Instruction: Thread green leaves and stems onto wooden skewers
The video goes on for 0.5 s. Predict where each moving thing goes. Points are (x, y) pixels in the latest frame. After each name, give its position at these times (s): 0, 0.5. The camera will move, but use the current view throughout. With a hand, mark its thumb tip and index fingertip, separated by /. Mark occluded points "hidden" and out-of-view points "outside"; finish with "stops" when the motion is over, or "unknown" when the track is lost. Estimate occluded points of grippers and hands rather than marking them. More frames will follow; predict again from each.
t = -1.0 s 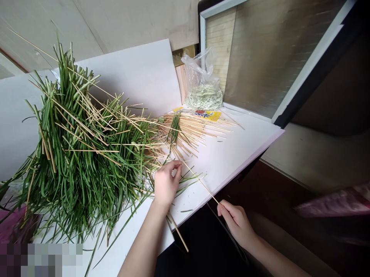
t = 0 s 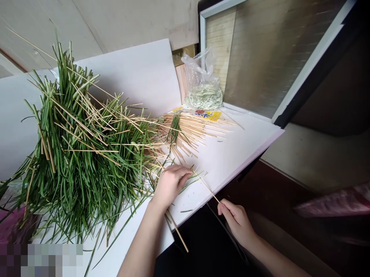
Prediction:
left hand: (191, 175)/(195, 176) (173, 180)/(179, 185)

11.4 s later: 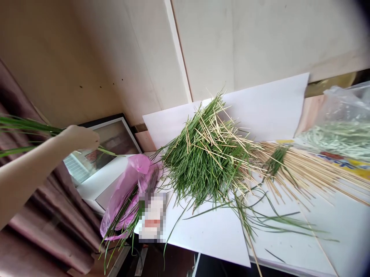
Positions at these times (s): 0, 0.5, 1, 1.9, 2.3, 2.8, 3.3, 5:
wooden skewer: hidden hidden (324, 249) (318, 242) (313, 237) (314, 238) (314, 237) (332, 125)
pale green chive stem: hidden hidden hidden (285, 186) (291, 192) (289, 191) (290, 191) hidden

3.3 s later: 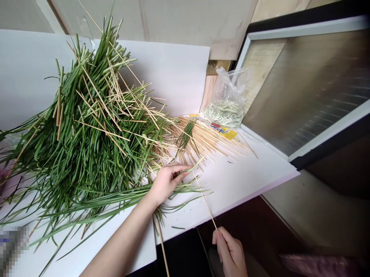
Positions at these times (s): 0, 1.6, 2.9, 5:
wooden skewer: (204, 198) (218, 95) hidden hidden
left hand: (187, 172)/(193, 170) (150, 154)/(159, 156) (160, 158)/(166, 157) (187, 175)/(190, 169)
right hand: (218, 231)/(215, 249) (246, 162)/(245, 167) (192, 130)/(196, 127) (222, 231)/(214, 233)

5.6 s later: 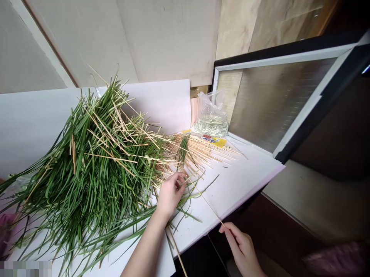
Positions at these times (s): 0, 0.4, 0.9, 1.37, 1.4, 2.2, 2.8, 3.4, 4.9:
left hand: (184, 184)/(187, 178) (183, 182)/(187, 180) (186, 183)/(189, 182) (186, 183)/(189, 184) (186, 183)/(189, 184) (188, 183)/(189, 178) (170, 166)/(185, 168) (179, 172)/(185, 172) (205, 198)/(208, 200)

